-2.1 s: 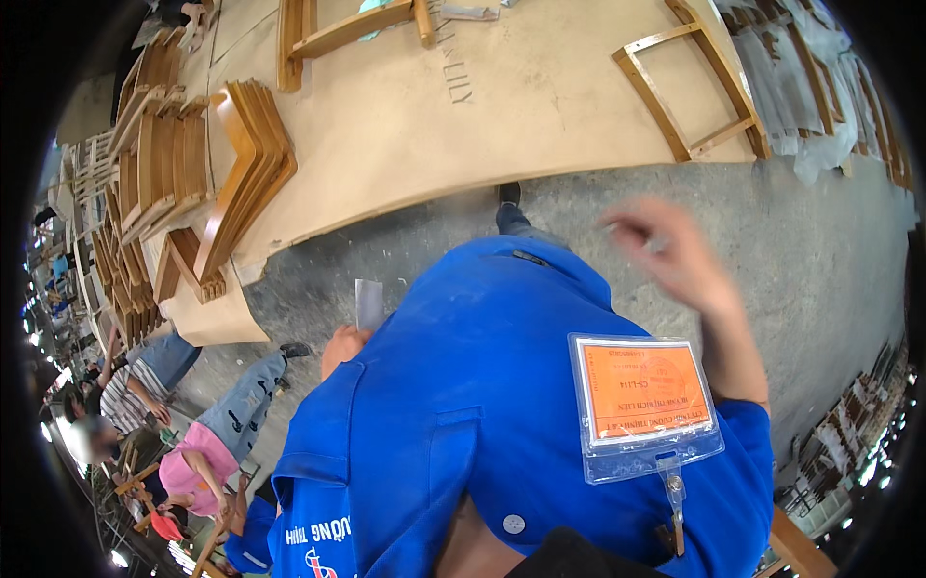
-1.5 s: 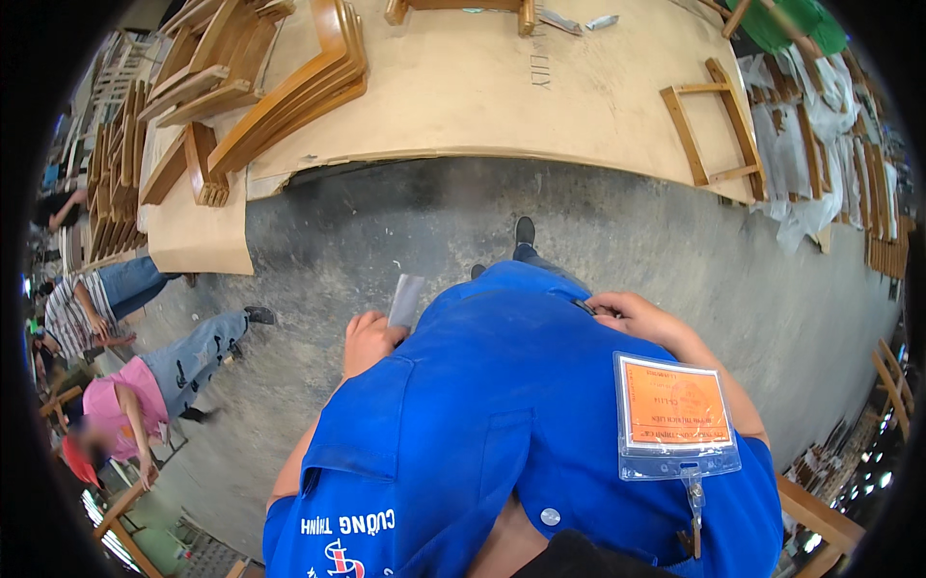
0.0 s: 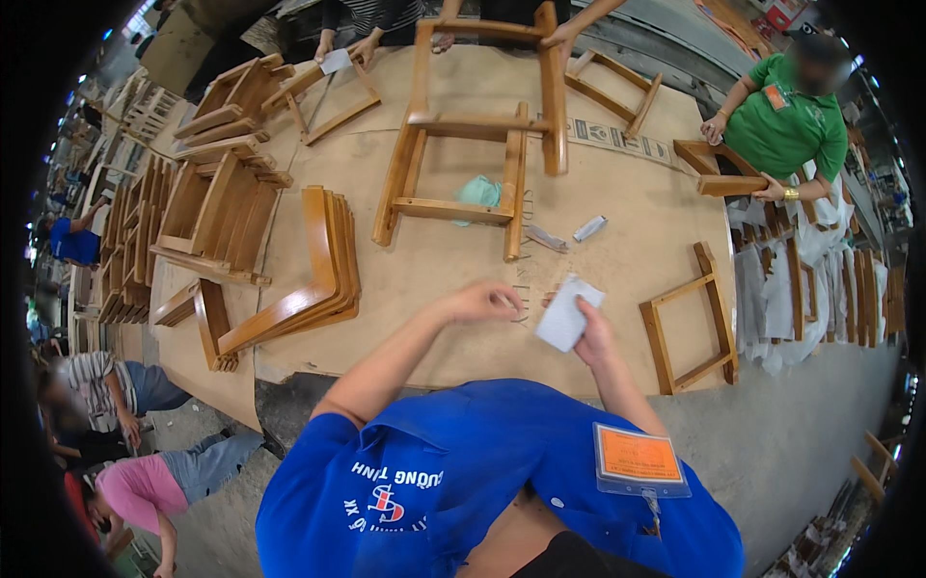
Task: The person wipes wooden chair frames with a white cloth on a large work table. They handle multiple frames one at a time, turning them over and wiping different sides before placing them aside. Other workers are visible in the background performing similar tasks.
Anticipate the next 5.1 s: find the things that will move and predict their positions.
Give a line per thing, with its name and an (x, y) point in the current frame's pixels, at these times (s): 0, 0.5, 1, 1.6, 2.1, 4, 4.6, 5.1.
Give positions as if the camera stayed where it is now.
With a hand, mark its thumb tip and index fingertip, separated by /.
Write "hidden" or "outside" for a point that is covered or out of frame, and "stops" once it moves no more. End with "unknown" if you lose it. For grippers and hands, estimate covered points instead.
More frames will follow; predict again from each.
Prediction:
folded white sanding cloth: (569, 314) (582, 381) (591, 387) (595, 356) (551, 314) (527, 307) (546, 311) (570, 300)
wooden chair frame with curved armrest: (488, 79) (488, 79) (456, 155) (494, 150) (564, 306) (517, 323) stops
left hand: (515, 309)/(513, 309) (467, 213)/(460, 200) (405, 176)/(397, 170) (459, 140)/(455, 131) (504, 288)/(508, 255) (517, 279)/(509, 256) (515, 272)/(504, 249) (517, 271)/(501, 249)
right hand: (574, 298)/(558, 289) (584, 372)/(576, 363) (585, 377)/(588, 367) (597, 355)/(596, 334) (556, 325)/(549, 308) (518, 328)/(502, 315) (534, 325)/(524, 309) (554, 304)/(550, 288)

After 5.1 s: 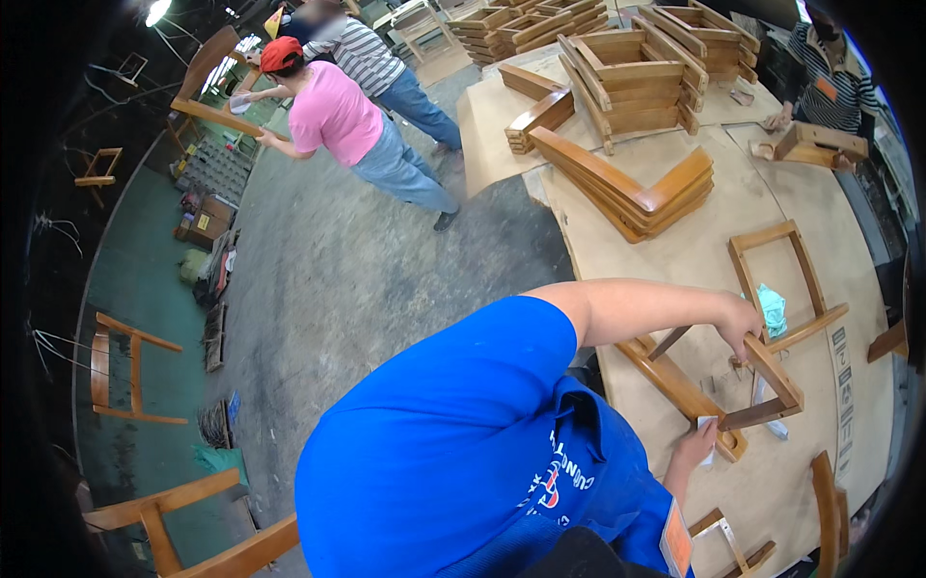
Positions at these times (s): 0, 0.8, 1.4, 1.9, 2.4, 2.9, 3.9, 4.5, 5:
folded white sanding cloth: (706, 439) (709, 419) (705, 440) (705, 440) (704, 440) (700, 421) (707, 412) (713, 416) (717, 427)
wooden chair frame with curved armrest: (715, 379) (713, 378) (711, 378) (713, 377) (694, 334) (693, 335) (699, 328) (693, 331) (692, 335)
left hand: (739, 365)/(747, 343) (737, 366)/(743, 344) (740, 358)/(747, 340) (733, 359)/(743, 338) (700, 302)/(706, 283) (708, 300)/(712, 281) (706, 290)/(711, 270) (704, 301)/(709, 281) (705, 303)/(707, 286)
right hand: (698, 426)/(711, 416) (692, 416)/(704, 404) (696, 429)/(708, 415) (696, 438)/(705, 417) (692, 441)/(702, 420) (692, 423)/(704, 402) (697, 417)/(703, 397) (701, 419)/(707, 399) (700, 423)/(710, 404)

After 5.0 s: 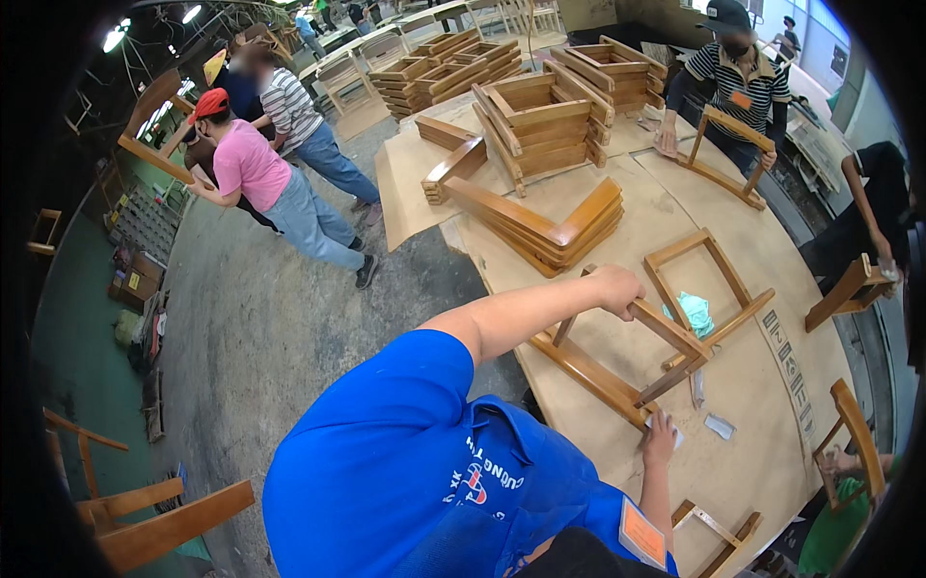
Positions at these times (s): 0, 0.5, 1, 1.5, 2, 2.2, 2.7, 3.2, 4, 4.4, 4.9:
folded white sanding cloth: (664, 429) (671, 461) (693, 466) (718, 476) (648, 461) (629, 434) (631, 440) (648, 433) (646, 470) (770, 480) (697, 337)
wooden chair frame with curved armrest: (619, 351) (608, 369) (638, 346) (673, 350) (616, 363) (617, 359) (618, 352) (614, 352) (622, 377) (684, 400) (670, 375)
left hand: (627, 320)/(627, 304) (615, 359)/(618, 344) (640, 335)/(637, 325) (712, 332)/(715, 326) (629, 324)/(633, 331) (627, 322)/(629, 329) (635, 325)/(630, 329) (625, 332)/(621, 336) (619, 338)/(639, 361) (598, 299)/(621, 314) (557, 318)/(545, 333)
right hand: (647, 430)/(653, 411) (666, 463)/(679, 450) (706, 465)/(706, 458) (729, 476)/(728, 464) (638, 462)/(648, 442) (617, 437)/(624, 416) (620, 445)/(630, 425) (632, 432)/(639, 413) (674, 466)/(669, 453) (736, 466)/(779, 454) (659, 341)/(717, 321)

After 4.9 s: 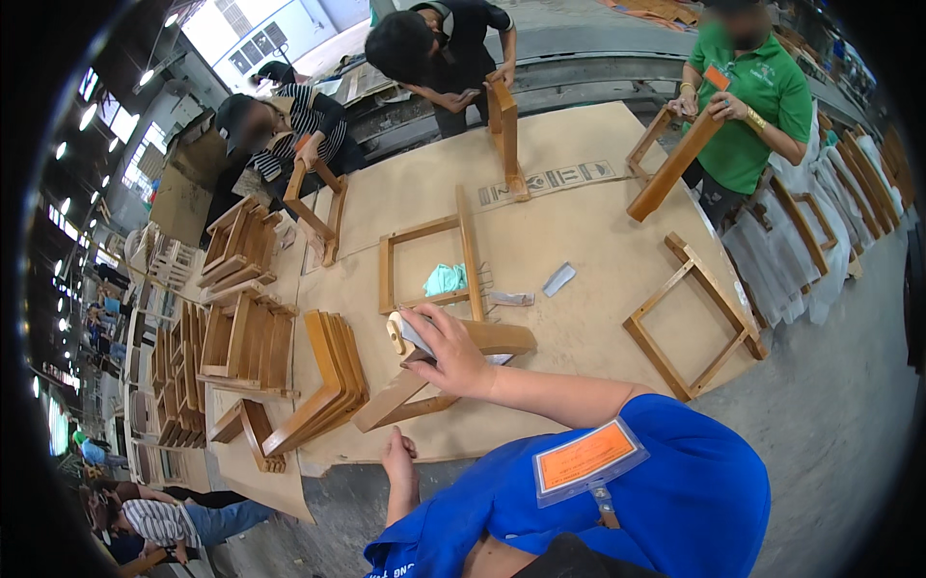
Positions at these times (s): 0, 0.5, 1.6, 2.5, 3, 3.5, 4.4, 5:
folded white sanding cloth: (415, 332) (476, 350) (502, 335) (498, 306) (401, 385) (385, 387) (514, 313) (330, 410)
wooden chair frame with curved armrest: (441, 368) (448, 368) (427, 381) (427, 391) (439, 368) (443, 369) (405, 388) (436, 389)
left hand: (393, 426)/(404, 440) (462, 370)/(450, 350) (427, 409)/(412, 384) (428, 425)/(415, 409) (432, 396)/(432, 377) (456, 380)/(444, 356) (380, 428)/(370, 414) (417, 407)/(382, 382)
right hand: (410, 369)/(403, 311) (476, 365)/(459, 332) (484, 357)/(462, 332) (503, 318)/(488, 305) (426, 401)/(388, 388) (417, 417)/(382, 371) (533, 320)/(505, 294) (357, 430)/(325, 390)

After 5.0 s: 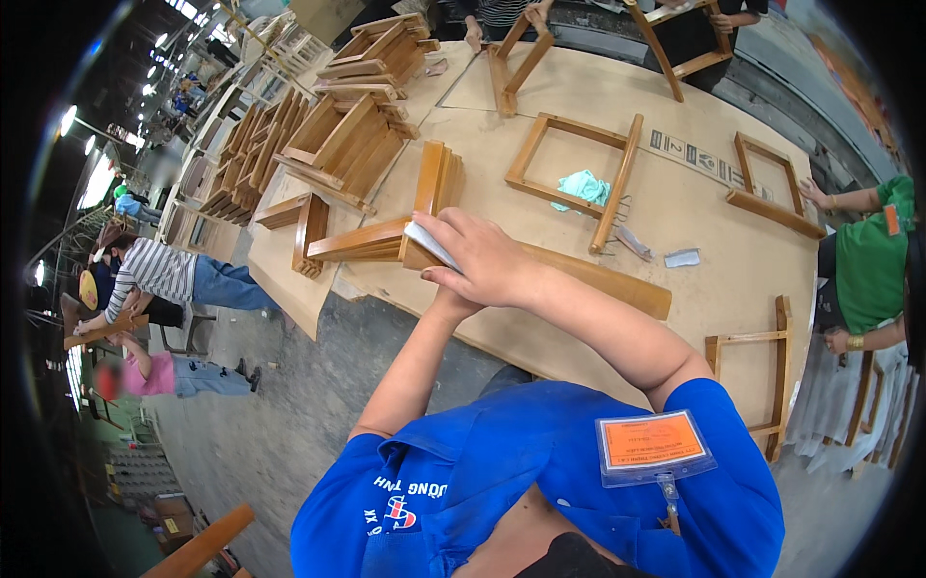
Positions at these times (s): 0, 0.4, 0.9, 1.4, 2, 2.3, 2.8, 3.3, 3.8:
folded white sanding cloth: (431, 244) (473, 220) (566, 197) (610, 254) (664, 318) (642, 252) (645, 250) (608, 272) (642, 251)
wooden chair frame with curved armrest: (535, 282) (554, 267) (550, 268) (539, 257) (533, 262) (537, 252) (539, 241) (561, 245) (553, 252)
left hand: (506, 289)/(486, 244) (541, 287)/(524, 229) (583, 285)/(577, 233) (563, 263)/(553, 217) (490, 260)/(482, 227) (503, 243)/(493, 210) (511, 237)/(499, 205) (538, 244)/(529, 210) (518, 244)/(509, 208)
right hand: (448, 280)/(438, 220) (476, 258)/(483, 199) (546, 235)/(564, 180) (596, 268)/(605, 227) (646, 350)/(663, 304) (634, 284)/(642, 259) (643, 284)/(648, 259) (616, 295)/(625, 261) (646, 289)/(648, 253)

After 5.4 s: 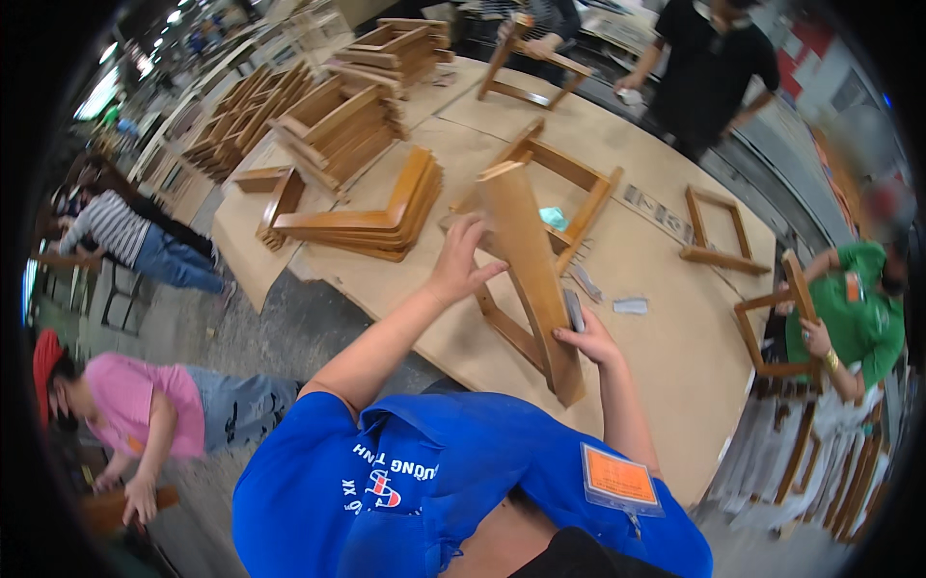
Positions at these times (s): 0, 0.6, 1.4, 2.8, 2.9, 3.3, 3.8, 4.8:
folded white sanding cloth: (574, 311) (574, 302) (398, 202) (476, 296) (476, 300) (494, 341) (497, 468) (573, 574)
wooden chair frame with curved armrest: (524, 289) (528, 216) (366, 74) (342, 115) (341, 117) (344, 114) (342, 144) hidden
left hand: (501, 262)/(485, 223) (538, 278)/(515, 219) (357, 183)/(343, 165) (311, 117)/(308, 123) (304, 117)/(295, 124) (316, 99)/(295, 102) (514, 156)/(524, 149) (601, 527)/(599, 525)
right hand: (551, 334)/(553, 304) (535, 320)/(550, 275) (388, 229)/(376, 162) (466, 310)/(480, 287) (463, 306)/(481, 290) (484, 343)/(499, 333) (487, 473)/(500, 462) (563, 570)/(577, 563)

